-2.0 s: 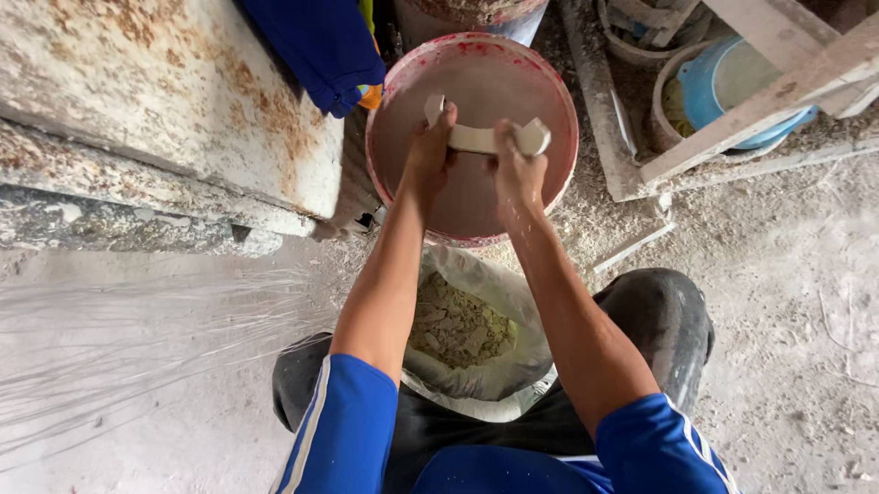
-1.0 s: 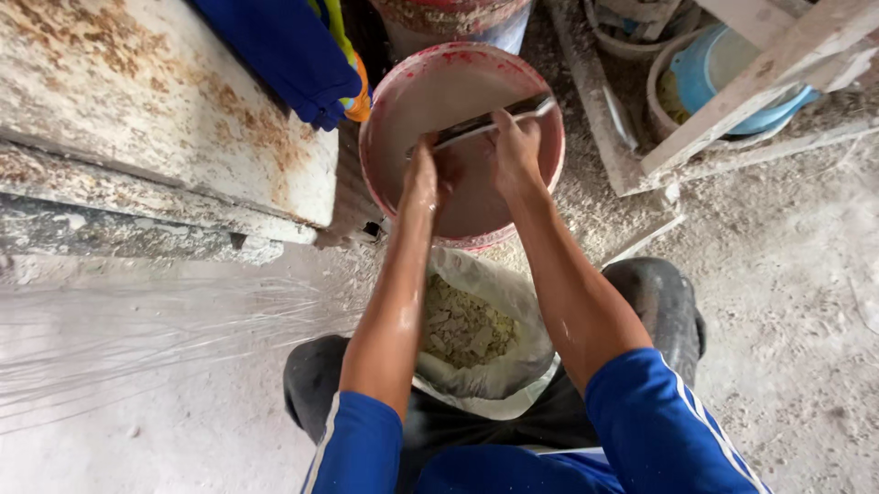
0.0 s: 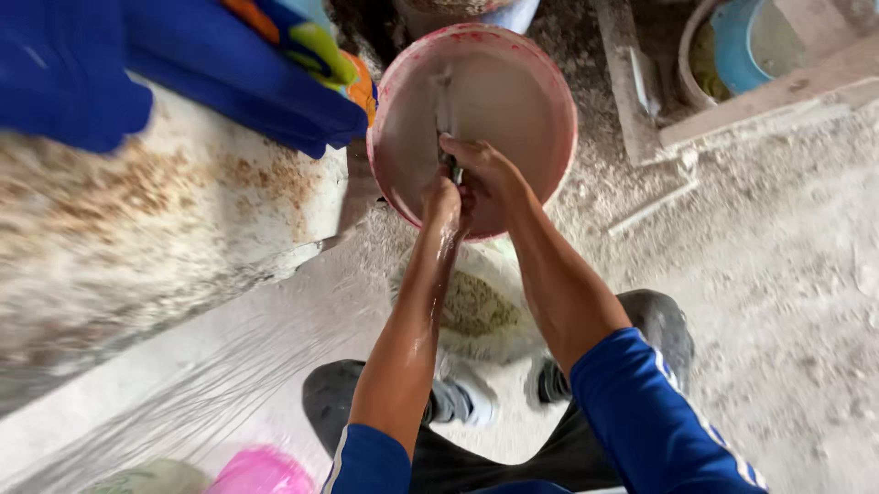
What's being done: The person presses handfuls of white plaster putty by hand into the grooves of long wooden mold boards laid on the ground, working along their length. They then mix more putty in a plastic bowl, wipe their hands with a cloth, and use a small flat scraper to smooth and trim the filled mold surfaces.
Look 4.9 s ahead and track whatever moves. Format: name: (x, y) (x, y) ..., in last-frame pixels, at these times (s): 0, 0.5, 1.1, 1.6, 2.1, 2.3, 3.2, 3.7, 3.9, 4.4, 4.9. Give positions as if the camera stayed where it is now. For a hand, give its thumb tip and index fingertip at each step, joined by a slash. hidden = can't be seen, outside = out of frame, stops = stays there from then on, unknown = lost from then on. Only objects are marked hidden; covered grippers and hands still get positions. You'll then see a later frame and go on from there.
curved black profile scraper: (448, 130) (404, 80) outside outside hidden hidden hidden hidden hidden hidden hidden
blue patterned cloth: (179, 66) (179, 66) (179, 66) (179, 66) (179, 66) outside (193, 126) outside outside outside outside
left hand: (445, 144)/(465, 158) (477, 252)/(481, 270) (380, 477)/(366, 436) (484, 364)/(452, 322) outside/(46, 57) outside outside/(235, 447) unknown
right hand: (431, 117)/(439, 155) (446, 179)/(450, 165) outside outside unknown

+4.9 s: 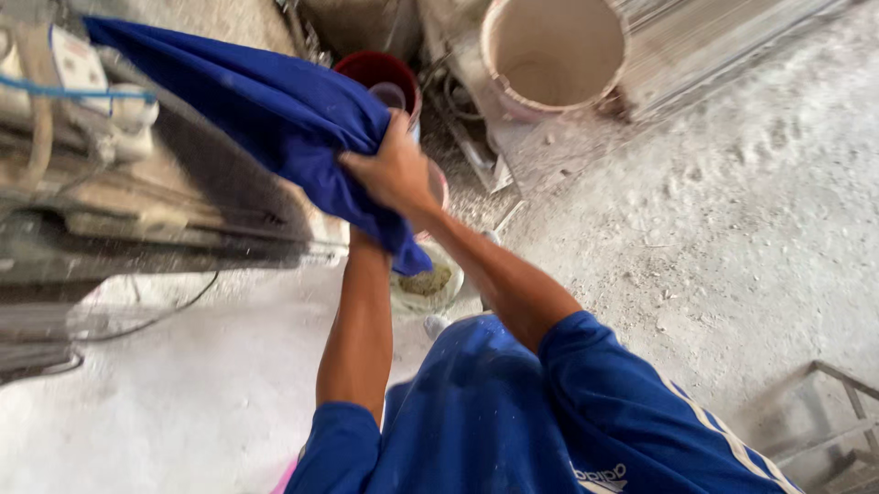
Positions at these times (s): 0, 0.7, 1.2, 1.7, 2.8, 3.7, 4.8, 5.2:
blue patterned cloth: (282, 121) (282, 137) (274, 113) (367, 159) (336, 161) (333, 147) (337, 167) (327, 155)
left hand: (373, 135)/(370, 131) (345, 132)/(365, 128) (362, 127)/(379, 115) (443, 192)/(429, 180) (386, 145)/(391, 139) (402, 154)/(392, 136) (375, 191)/(401, 168) (381, 156)/(392, 162)
right hand: (352, 160)/(387, 118) (363, 177)/(343, 152) (398, 102)/(342, 105) unknown

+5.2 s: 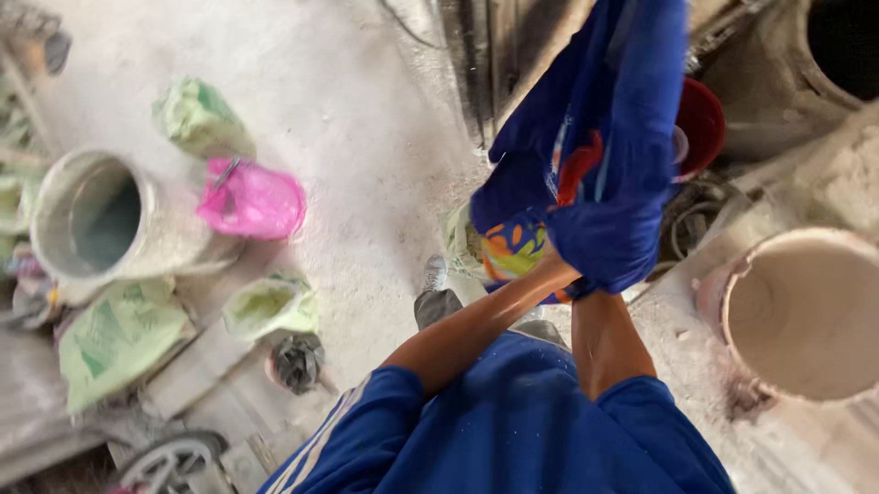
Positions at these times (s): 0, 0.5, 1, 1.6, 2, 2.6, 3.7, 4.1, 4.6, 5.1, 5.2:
blue patterned cloth: (597, 158) (593, 134) (572, 122) (550, 139) (578, 135) (562, 109) (589, 100) stops
large plaster-coated mixing bucket: (799, 316) (799, 316) (799, 316) (799, 316) (799, 316) (799, 316) (790, 345) outside outside outside outside
left hand: (614, 217)/(608, 224) (605, 140)/(588, 155) (624, 192)/(586, 158) (587, 157)/(606, 162) (630, 151)/(634, 135) (596, 188)/(601, 164) (720, 291)/(717, 283) (804, 157)/(802, 144) outside outside/(875, 213) (858, 242)/(818, 235)
right hand: (567, 176)/(586, 161) (553, 195)/(573, 179) (566, 160)/(590, 144) (525, 165)/(545, 145) (580, 116)/(605, 107) (554, 157)/(575, 143) outside outside outside outside outside

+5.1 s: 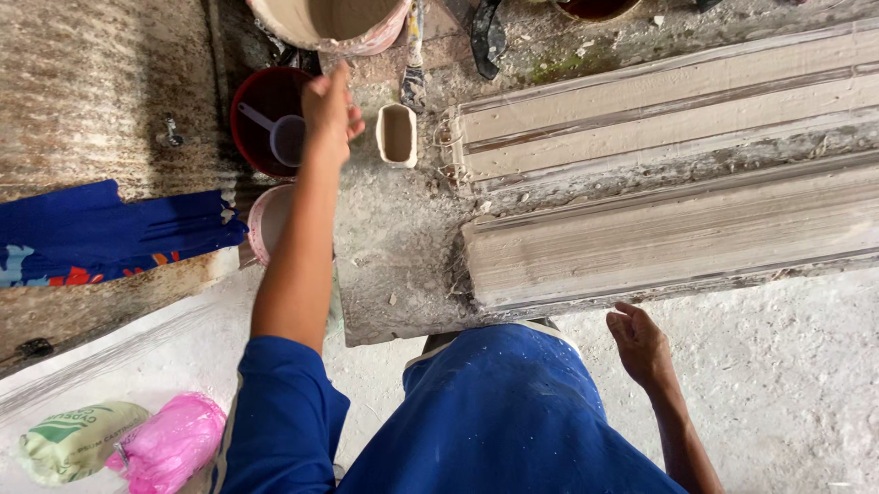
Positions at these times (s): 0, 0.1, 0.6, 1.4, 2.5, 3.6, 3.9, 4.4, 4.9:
small red-handled putty knife: hidden hidden hidden hidden (625, 160) (607, 137) (414, 186) (515, 148) (523, 167)
left hand: (340, 57)/(341, 80) (359, 109)/(352, 121) (414, 240)/(400, 230) (516, 283)/(501, 276) (451, 303)/(442, 296) (477, 348)/(470, 344) (462, 345)/(454, 340) (468, 356)/(462, 352) (462, 364)/(456, 358)
right hand: (610, 318)/(618, 307) (602, 333)/(610, 318) (639, 329)/(650, 318) unknown

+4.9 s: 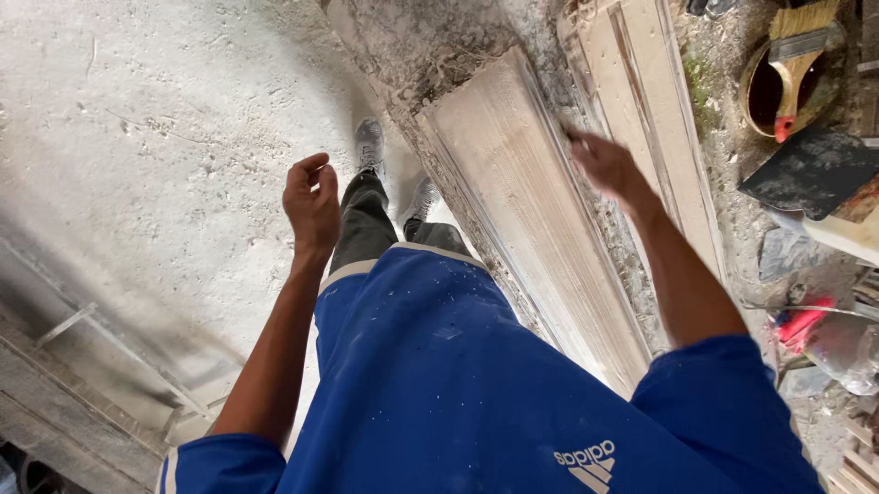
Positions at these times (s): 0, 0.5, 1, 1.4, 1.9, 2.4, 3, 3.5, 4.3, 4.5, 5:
small red-handled putty knife: (570, 136) outside outside outside (544, 58) (606, 220) (644, 303) (673, 380) (698, 476) (702, 493) outside
left hand: (327, 168)/(325, 157) (320, 171)/(316, 160) (277, 192)/(274, 186) (270, 148)/(268, 140) (274, 159)/(271, 150) (412, 288)/(410, 277) (512, 375)/(507, 360) (568, 439)/(562, 424) outside/(656, 487) outside outside
right hand: (570, 141)/(564, 122) (484, 2)/outside outside outside (558, 111)/(564, 106) (607, 230)/(607, 243) (644, 315)/(645, 326) (671, 388)/(670, 398) (695, 487)/(697, 491) outside outside

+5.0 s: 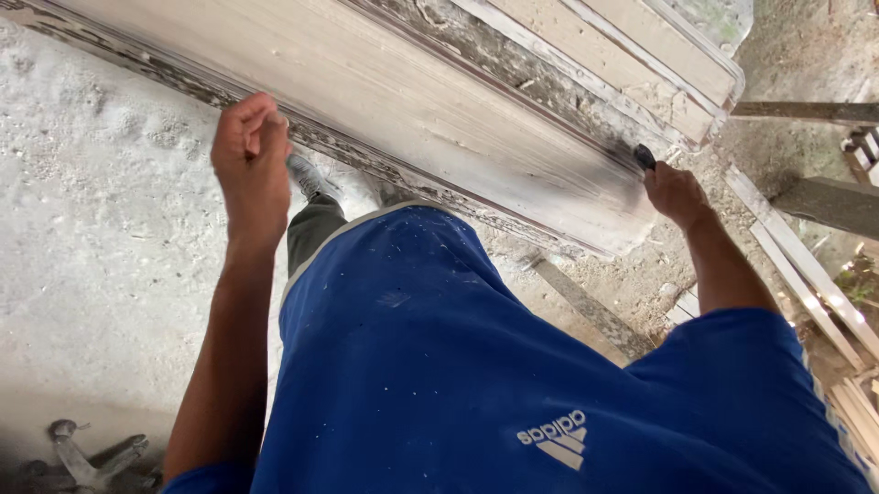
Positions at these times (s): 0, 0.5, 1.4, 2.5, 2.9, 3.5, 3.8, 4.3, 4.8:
small red-handled putty knife: (644, 158) (658, 168) (589, 103) outside outside outside outside outside outside
left hand: (274, 118)/(269, 104) (288, 147)/(282, 135) (307, 154)/(301, 144) (179, 148)/(177, 139) outside outside outside outside outside
right hand: (644, 167)/(659, 173) (666, 191)/(672, 189) (608, 114)/(599, 103) outside outside outside outside outside outside

